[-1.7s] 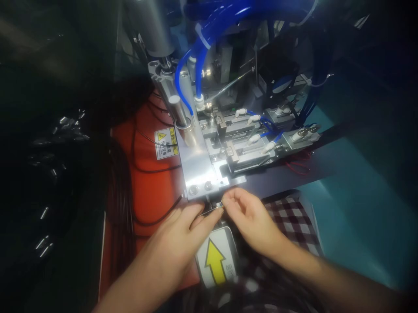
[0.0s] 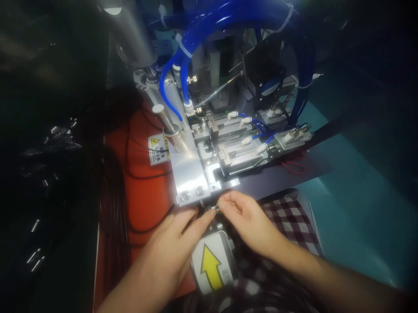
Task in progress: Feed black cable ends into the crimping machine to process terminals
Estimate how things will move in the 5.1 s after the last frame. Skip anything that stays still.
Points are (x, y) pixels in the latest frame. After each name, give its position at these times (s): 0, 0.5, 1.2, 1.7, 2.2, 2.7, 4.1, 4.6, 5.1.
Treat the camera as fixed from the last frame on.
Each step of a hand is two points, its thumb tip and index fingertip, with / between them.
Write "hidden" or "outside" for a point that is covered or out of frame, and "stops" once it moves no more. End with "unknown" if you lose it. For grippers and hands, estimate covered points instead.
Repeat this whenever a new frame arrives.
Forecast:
right hand: (219, 202)/(220, 210) (222, 212)/(222, 217) (221, 205)/(220, 212) (221, 206)/(221, 213) (222, 205)/(221, 213) (219, 203)/(223, 213) (218, 202)/(219, 209) (216, 201)/(218, 211) (223, 200)/(224, 214)

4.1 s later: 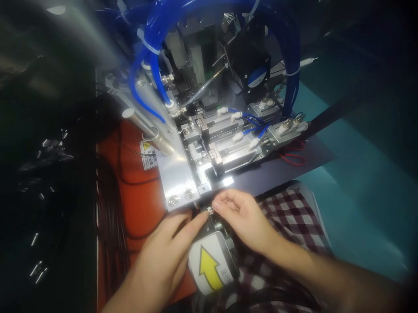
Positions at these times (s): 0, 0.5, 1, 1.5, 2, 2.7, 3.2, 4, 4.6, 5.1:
black cable with stripped end: (206, 212) (207, 212) (207, 212) (205, 212) (200, 215) (190, 223) (174, 235) (172, 236) (161, 206) (160, 204)
left hand: (186, 235)/(207, 215) (185, 234)/(206, 214) (185, 236)/(203, 218) (176, 238)/(197, 220) (176, 237)/(188, 221) (159, 248)/(183, 228) (151, 256)/(171, 238) (143, 257)/(165, 236) (136, 223)/(159, 208) (155, 218)/(152, 205)
right hand: (213, 202)/(214, 210) (211, 201)/(213, 212) (218, 200)/(220, 214) (219, 205)/(220, 213) (213, 205)/(215, 213) (215, 202)/(217, 217) (213, 210)/(222, 221) (234, 208)/(243, 218) (268, 255)/(274, 259) (252, 305)/(266, 302)

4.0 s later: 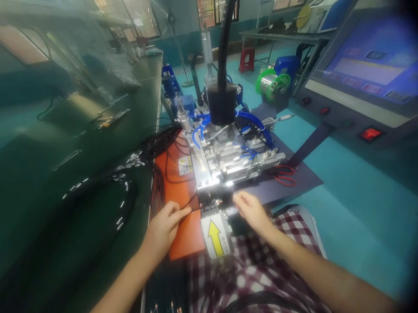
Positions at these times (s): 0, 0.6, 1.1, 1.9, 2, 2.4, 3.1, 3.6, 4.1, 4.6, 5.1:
black cable with stripped end: (195, 210) (190, 193) (189, 193) (184, 198) stops
black cable with stripped end: hidden hidden hidden (190, 251) (197, 241) (214, 233) (221, 249) (215, 232) (213, 220) (212, 218) (212, 216)
left hand: (181, 214)/(191, 210) (177, 199)/(188, 195) (186, 200)/(185, 193) (183, 239)/(194, 231) (191, 251)/(203, 248) (212, 243)/(217, 246) (216, 250)/(215, 260) (213, 238)/(213, 246) (215, 221)/(208, 229) (212, 216)/(208, 226) (216, 218)/(214, 219)
right hand: (232, 197)/(238, 207) (254, 236)/(262, 248) (243, 275)/(256, 284) (203, 255)/(211, 276) (212, 238)/(219, 256) (222, 230)/(221, 233) (226, 235)/(229, 248) (222, 228)/(222, 234) (220, 220)/(216, 215) (223, 231)/(214, 217) (215, 217)/(216, 221)

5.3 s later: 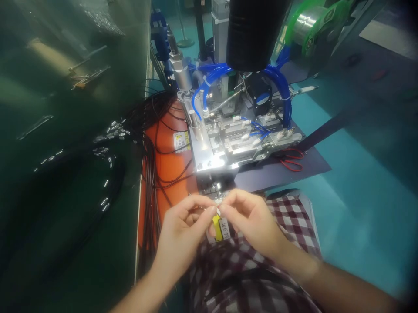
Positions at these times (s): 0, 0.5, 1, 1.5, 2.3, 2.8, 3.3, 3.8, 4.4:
black cable with stripped end: (216, 207) (217, 203) (218, 205) (220, 216) (213, 204) stops
left hand: (219, 207)/(216, 208) (216, 205)/(213, 209) (220, 207)/(216, 211) (220, 218)/(216, 219) (213, 205)/(210, 209) (214, 206)/(211, 211) (214, 208)/(210, 211) (214, 207)/(210, 211) (213, 206)/(209, 208)
right hand: (218, 208)/(224, 217) (230, 205)/(221, 197) (223, 203)/(223, 207) (220, 206)/(220, 215) (231, 212)/(213, 209) (218, 205)/(218, 208) (215, 206)/(219, 210) (214, 204)/(217, 208) (218, 207)/(218, 214)

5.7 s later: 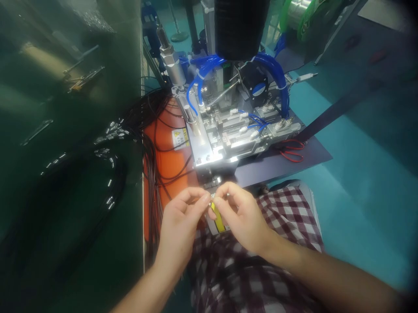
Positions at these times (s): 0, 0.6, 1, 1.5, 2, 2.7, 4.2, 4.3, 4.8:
black cable with stripped end: (212, 198) (213, 197) (212, 197) (211, 201) (210, 199) (212, 198) (216, 179) stops
left hand: (211, 195)/(210, 201) (215, 195)/(211, 200) (211, 193)/(210, 203) (211, 197)/(199, 191) (205, 194)/(203, 183) (212, 201)/(212, 202) (204, 187)/(217, 182) (204, 187)/(216, 182) (202, 188)/(213, 182)
right hand: (215, 198)/(219, 208) (215, 199)/(218, 207) (215, 198)/(218, 208) (215, 203)/(217, 212) (212, 200)/(217, 209) (213, 196)/(218, 207) (223, 177)/(226, 183) stops

